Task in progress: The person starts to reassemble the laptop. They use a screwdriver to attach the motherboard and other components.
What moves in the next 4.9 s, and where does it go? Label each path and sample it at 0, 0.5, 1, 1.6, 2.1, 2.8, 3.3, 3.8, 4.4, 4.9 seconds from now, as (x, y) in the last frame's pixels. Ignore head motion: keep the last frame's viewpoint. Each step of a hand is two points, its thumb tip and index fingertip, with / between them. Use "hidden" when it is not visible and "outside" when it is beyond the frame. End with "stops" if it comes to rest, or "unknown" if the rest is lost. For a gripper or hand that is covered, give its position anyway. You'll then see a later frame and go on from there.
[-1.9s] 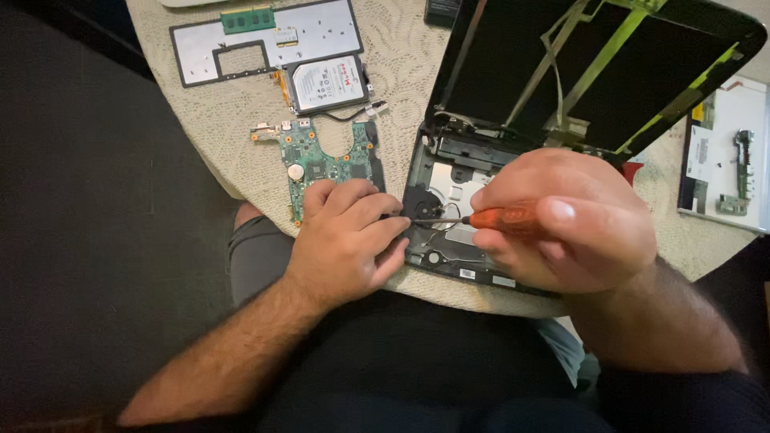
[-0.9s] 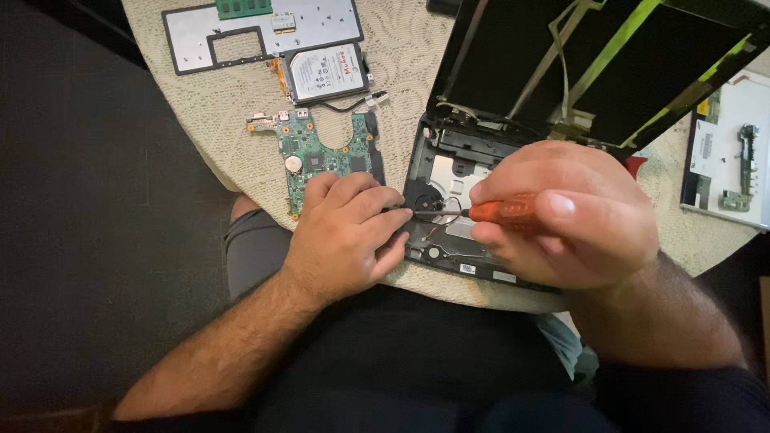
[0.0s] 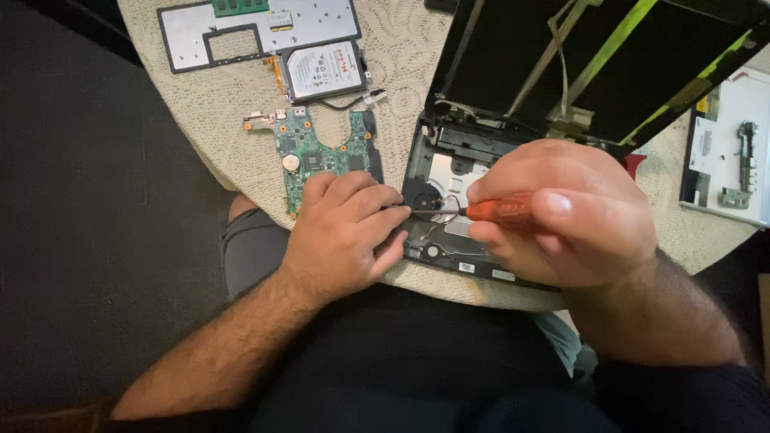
orange-handled screwdriver: (481, 210) (474, 203) (430, 230) (451, 208) (463, 206) (465, 193) (453, 189) (443, 197) hidden hidden
left hand: (406, 230)/(405, 212) (405, 231)/(408, 207) (404, 234)/(403, 199) (453, 223)/(442, 185) (456, 227)/(443, 189) (454, 209)/(464, 177) (442, 219)/(409, 208) (452, 212)/(424, 203) (311, 162)/(320, 134) (349, 185)/(358, 166)
right hand: (477, 228)/(540, 197) (468, 219)/(518, 177) (432, 254)/(406, 204) (462, 238)/(474, 196) (458, 251)/(487, 202) (462, 234)/(487, 184) (461, 258)/(464, 174) (470, 243)/(446, 182) (430, 215)/(421, 168) (424, 209)/(395, 202)

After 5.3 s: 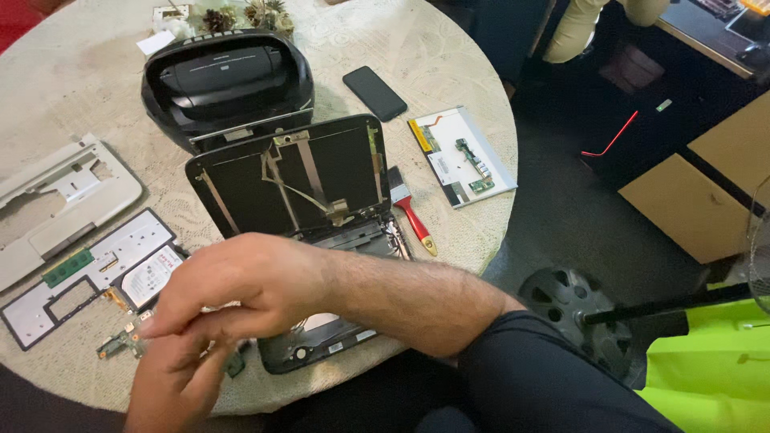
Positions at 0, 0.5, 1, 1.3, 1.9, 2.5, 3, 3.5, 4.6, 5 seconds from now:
orange-handled screwdriver: hidden hidden (200, 320) (211, 317) (208, 319) (212, 333) hidden hidden hidden hidden
left hand: (228, 337)/(236, 316) (205, 334)/(210, 332) (226, 322)/(219, 309) (226, 330)/(233, 310) (241, 317)/(229, 311) (235, 335)/(239, 318) (215, 338)/(232, 321) (213, 340)/(233, 326) (220, 348)/(232, 328) (206, 342)/(231, 330)
right hand: (186, 342)/(146, 334) (187, 347)/(149, 335) (168, 348)/(173, 333) (194, 322)/(170, 329) (197, 329)/(168, 313) (199, 355)/(183, 329) (192, 354)/(173, 342) (188, 353)/(170, 342) (182, 370)/(183, 337) (178, 353)/(165, 340)

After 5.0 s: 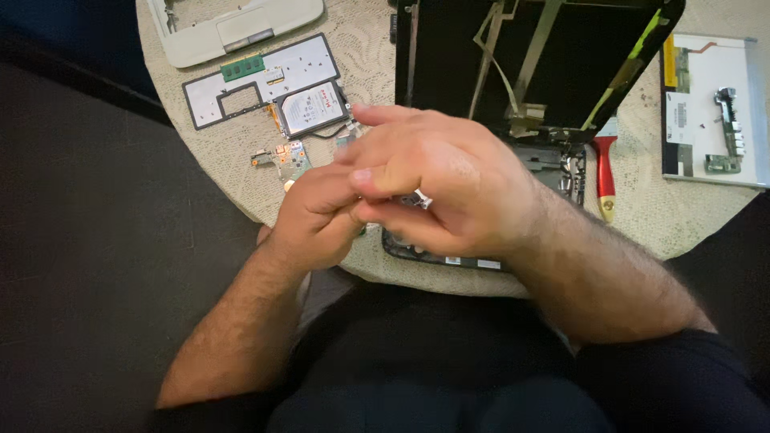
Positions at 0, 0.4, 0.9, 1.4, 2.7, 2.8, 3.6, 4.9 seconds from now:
left hand: (374, 206)/(389, 203) (377, 210)/(393, 198) (380, 208)/(401, 195) (375, 205)/(396, 192) (383, 206)/(378, 182) (370, 201)/(363, 185) (391, 234)/(389, 208) (367, 204)/(361, 189)
right hand: (363, 208)/(363, 190) (363, 214)/(363, 193) (372, 215)/(364, 199) (369, 204)/(360, 187) (358, 220)/(372, 185) (358, 211)/(370, 190) (359, 217)/(395, 184) (354, 215)/(360, 185)

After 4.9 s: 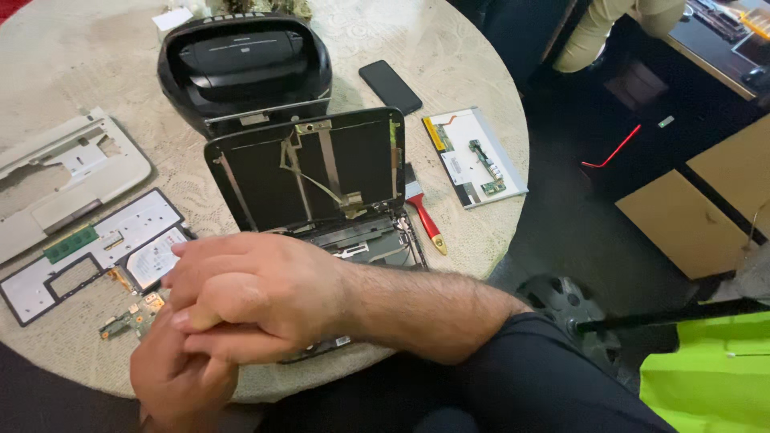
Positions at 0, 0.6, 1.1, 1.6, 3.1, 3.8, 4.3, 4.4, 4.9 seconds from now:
orange-handled screwdriver: hidden hidden hidden hidden (560, 153) (537, 159) (553, 178) (546, 191) (520, 235)
left hand: (233, 326)/(224, 314) (233, 325)/(245, 322) (249, 338)/(240, 336) (272, 356)/(241, 324) (302, 369)/(276, 340) (297, 360)/(292, 330) (306, 348)/(299, 311) (319, 336)/(315, 298) (391, 263)/(396, 248)
right hand: (191, 348)/(190, 320) (202, 340)/(210, 314) (204, 335)/(207, 318) (212, 339)/(197, 313) (592, 148)/(629, 144) (550, 151)/(574, 145) (591, 172)/(630, 168) (591, 185)/(629, 177) (568, 247)/(618, 222)

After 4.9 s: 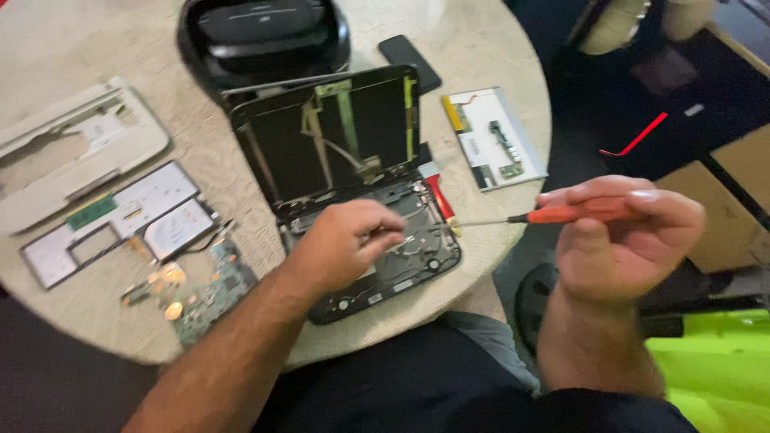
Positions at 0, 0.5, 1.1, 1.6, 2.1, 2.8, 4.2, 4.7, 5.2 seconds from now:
orange-handled screwdriver: (537, 216) (527, 235) (514, 241) (510, 238) (504, 240) (504, 241) (506, 244) (509, 242) (511, 237)
left hand: (402, 243)/(407, 228) (382, 243)/(384, 236) (364, 231)/(359, 220) (366, 232)/(362, 217) (361, 228)/(356, 214) (360, 229)/(357, 221) (345, 238)/(338, 228) stops
right hand: (586, 229)/(640, 205) (572, 252)/(624, 235) (558, 260)/(613, 246) (555, 260)/(609, 246) (548, 263)/(600, 250) (550, 265)/(604, 252) (555, 269)/(600, 251) (559, 263)/(600, 243) (559, 258)/(600, 236)

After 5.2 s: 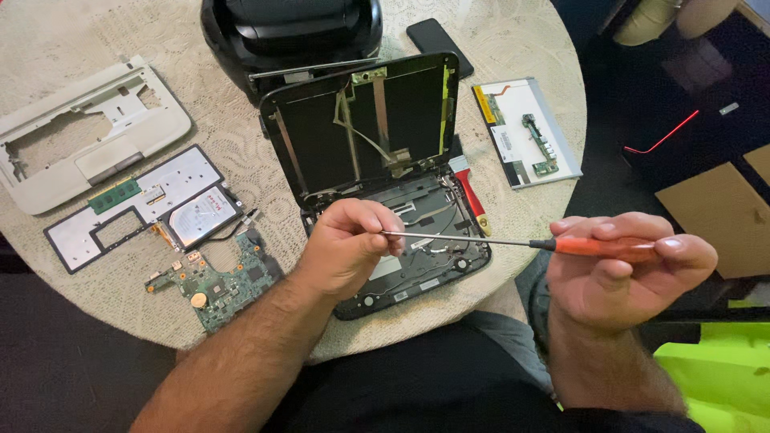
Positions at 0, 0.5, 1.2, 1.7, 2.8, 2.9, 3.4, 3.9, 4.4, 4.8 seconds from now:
orange-handled screwdriver: (562, 244) (557, 246) (557, 218) (439, 139) (359, 162) (340, 170) (336, 197) (322, 217) stops
left hand: (385, 242)/(376, 231) (389, 246)/(380, 233) (340, 248)/(337, 183) (335, 250)/(304, 192) (327, 230)/(329, 229) (327, 231)/(327, 231) (325, 252)/(302, 198) (326, 296)/(314, 281) (327, 298)/(319, 272) (328, 297)/(321, 269)
right hand: (618, 271)/(665, 250) (617, 268)/(637, 235) (604, 229)/(645, 210) (473, 127)/(475, 96) (368, 145)/(378, 100) (364, 159)/(363, 91) (352, 186)/(350, 121) (318, 216)/(317, 176) stops

